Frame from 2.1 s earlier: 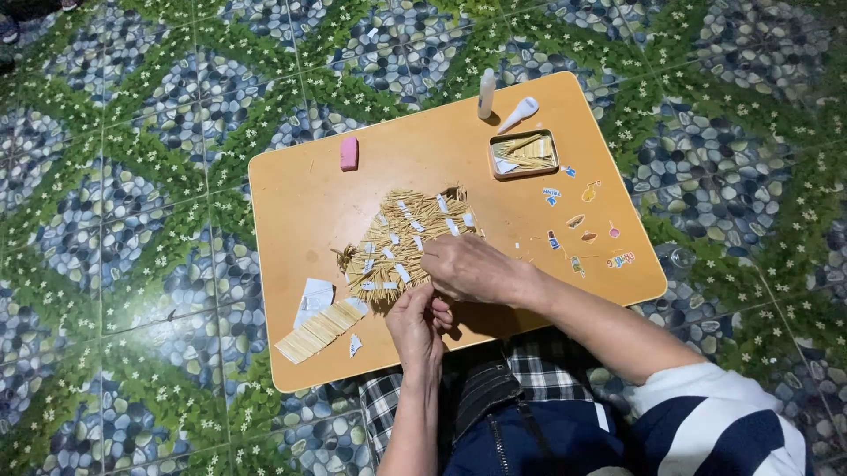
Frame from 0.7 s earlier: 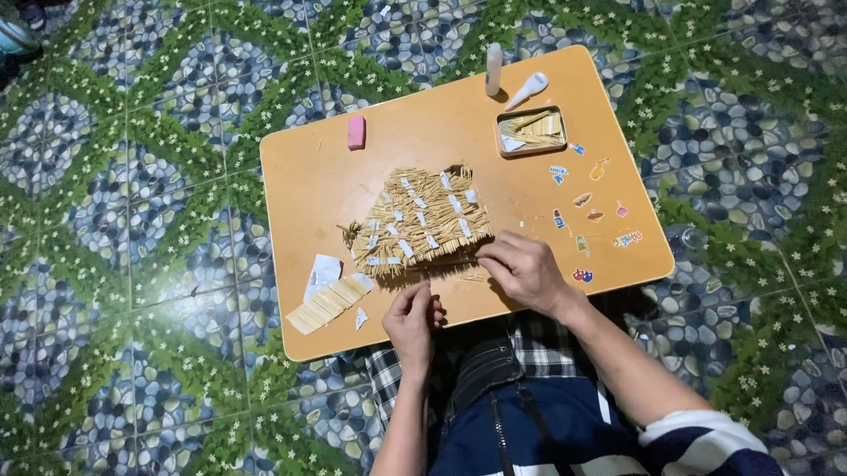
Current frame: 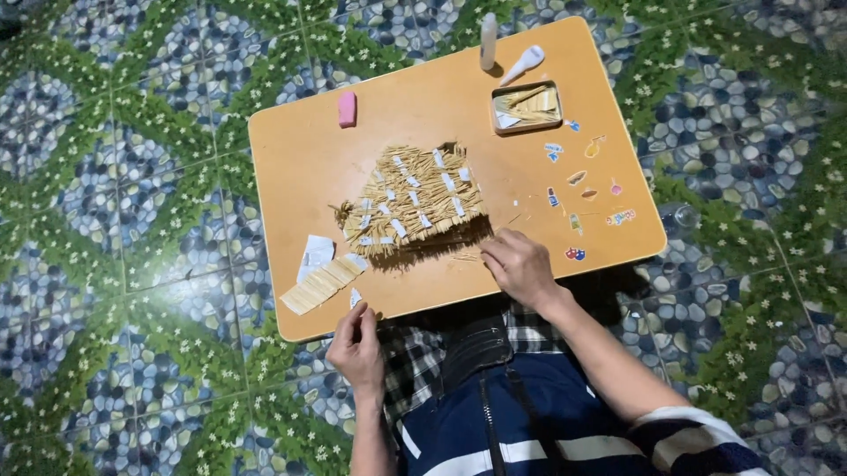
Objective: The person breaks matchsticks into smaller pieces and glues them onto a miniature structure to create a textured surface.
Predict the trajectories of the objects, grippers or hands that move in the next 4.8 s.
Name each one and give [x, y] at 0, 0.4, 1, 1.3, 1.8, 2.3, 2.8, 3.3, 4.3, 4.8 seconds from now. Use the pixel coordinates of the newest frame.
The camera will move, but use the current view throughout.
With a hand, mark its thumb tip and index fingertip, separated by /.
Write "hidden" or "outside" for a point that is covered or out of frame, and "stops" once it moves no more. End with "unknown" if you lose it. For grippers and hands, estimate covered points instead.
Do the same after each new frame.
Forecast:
small bunch of thin matchsticks: [464, 258] [464, 257] [456, 271] [452, 275] [451, 277] [447, 279] [439, 279] [437, 277] [443, 278] [444, 279]
left hand: [367, 313]/[362, 303] [422, 294]/[421, 291] [456, 277]/[453, 266] [452, 280]/[457, 279] [452, 286]/[455, 280] [445, 288]/[450, 286] [437, 288]/[443, 283] [438, 287]/[444, 281] [440, 287]/[440, 280] [443, 286]/[447, 287]
right hand: [485, 250]/[482, 248] [470, 254]/[475, 256] [462, 267]/[467, 272] [457, 273]/[457, 277] [456, 280]/[459, 283] [455, 278]/[455, 282] [449, 275]/[447, 278] [449, 283]/[443, 278] [457, 278]/[453, 275] [453, 281]/[447, 280]

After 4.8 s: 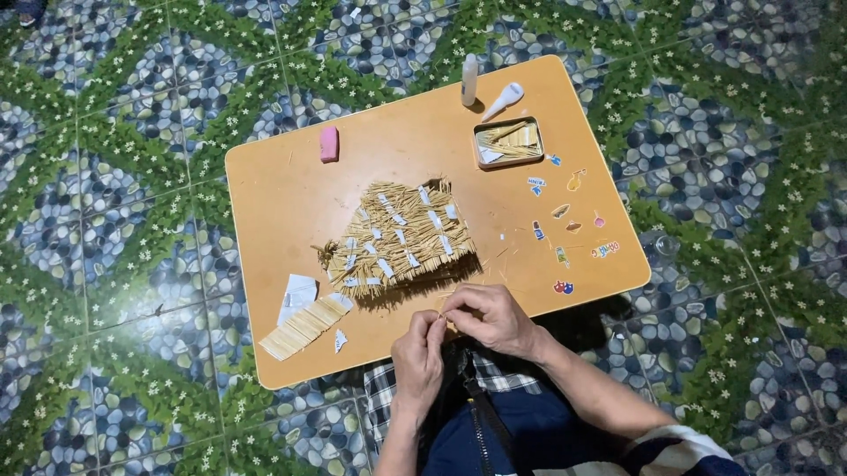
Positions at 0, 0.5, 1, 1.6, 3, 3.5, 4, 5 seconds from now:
small bunch of thin matchsticks: [442, 316] [447, 322] [447, 324] [439, 317] [429, 281] stops
left hand: [441, 322]/[444, 322] [443, 327]/[445, 324] [443, 328]/[445, 323] [432, 321]/[436, 318] [423, 304]/[429, 299] [424, 303]/[430, 293] stops
right hand: [451, 317]/[446, 317] [453, 320]/[449, 319] [454, 319]/[451, 322] [448, 322]/[444, 318] [426, 259]/[440, 261] stops

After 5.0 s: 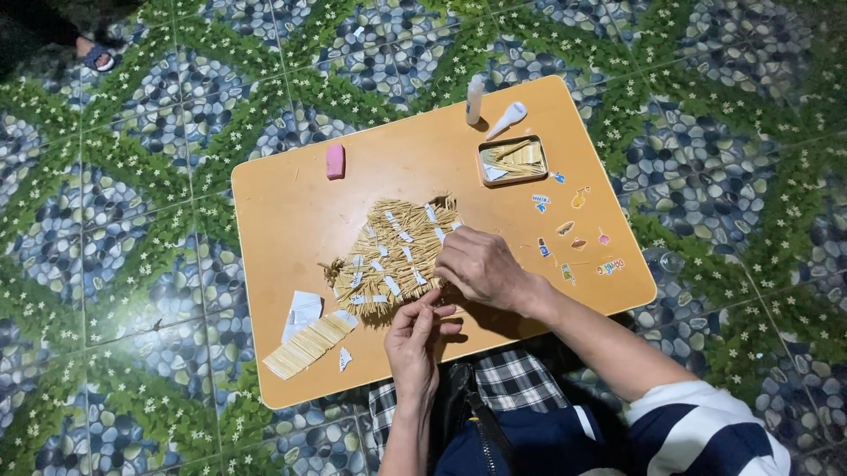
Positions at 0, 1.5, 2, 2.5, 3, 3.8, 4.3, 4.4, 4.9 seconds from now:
left hand: [425, 311]/[432, 298] [403, 315]/[406, 305] [403, 315]/[405, 305] [403, 315]/[406, 305] [423, 323]/[423, 314] [413, 315]/[414, 305] [413, 303]/[420, 297] [412, 300]/[420, 302] [413, 301]/[416, 304]
right hand: [437, 265]/[448, 268] [403, 283]/[416, 282] [401, 283]/[414, 285] [400, 283]/[417, 285] [425, 308]/[430, 311] [427, 278]/[435, 283] stops

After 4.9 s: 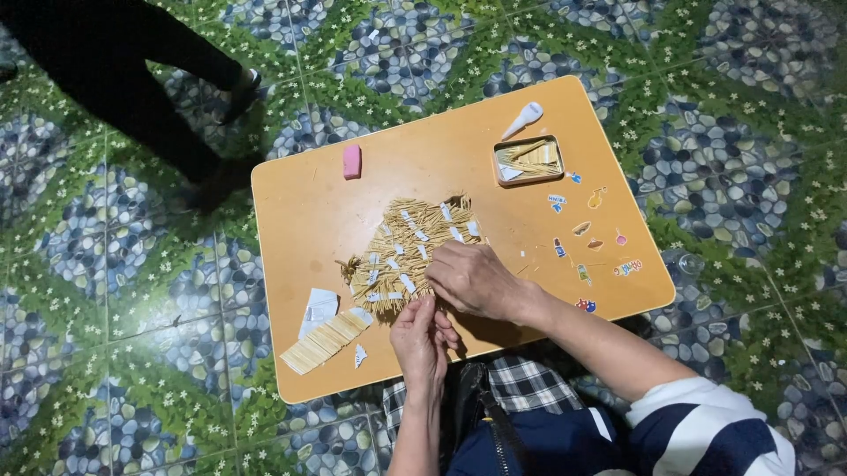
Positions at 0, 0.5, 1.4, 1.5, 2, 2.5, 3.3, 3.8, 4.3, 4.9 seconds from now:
left hand: [423, 300]/[426, 304] [432, 315]/[437, 300] [431, 307]/[438, 298] stops
right hand: [431, 277]/[445, 280] [450, 278]/[453, 280] [441, 279]/[442, 281] [437, 279]/[440, 281] stops

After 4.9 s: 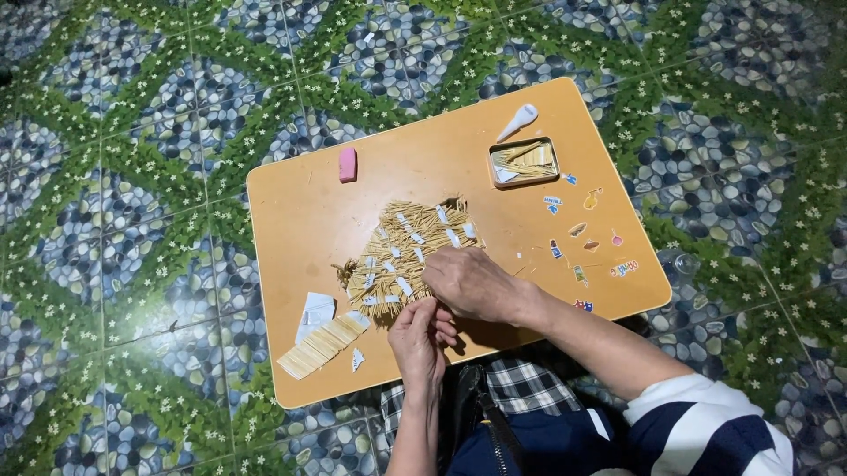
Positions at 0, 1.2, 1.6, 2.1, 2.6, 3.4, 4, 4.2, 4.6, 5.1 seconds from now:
short matchstick piece: hidden hidden [419, 313] [414, 319] [419, 340] [424, 351] [426, 364] [429, 364] [442, 351] [454, 278]
left hand: [428, 302]/[432, 302] [396, 343]/[396, 336] [391, 349]/[384, 332] [412, 343]/[406, 324] [417, 357]/[409, 334] [422, 366]/[419, 347] [419, 368]/[420, 366] [424, 363]/[422, 365] [443, 355]/[444, 355] [443, 309]/[446, 300]
right hand: [432, 282]/[442, 285] [467, 302]/[465, 305] [444, 327]/[430, 305] [434, 340]/[422, 316] [442, 349]/[423, 338] [430, 358]/[431, 353] [430, 363]/[431, 362] [431, 362]/[434, 363] [448, 351]/[449, 353] [456, 270]/[461, 275]

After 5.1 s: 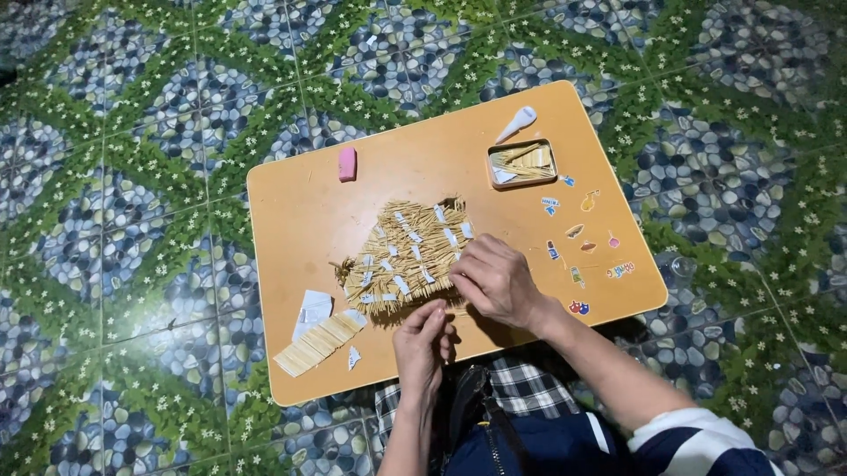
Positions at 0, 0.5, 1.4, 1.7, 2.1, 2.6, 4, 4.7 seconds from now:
left hand: [440, 311]/[443, 302] [440, 297]/[443, 296] stops
right hand: [453, 272]/[457, 277] [443, 268]/[456, 274] [441, 269]/[460, 275] [440, 273]/[460, 277] [438, 272]/[455, 279] [437, 272]/[453, 278] [438, 274]/[453, 280] [435, 263]/[447, 269]

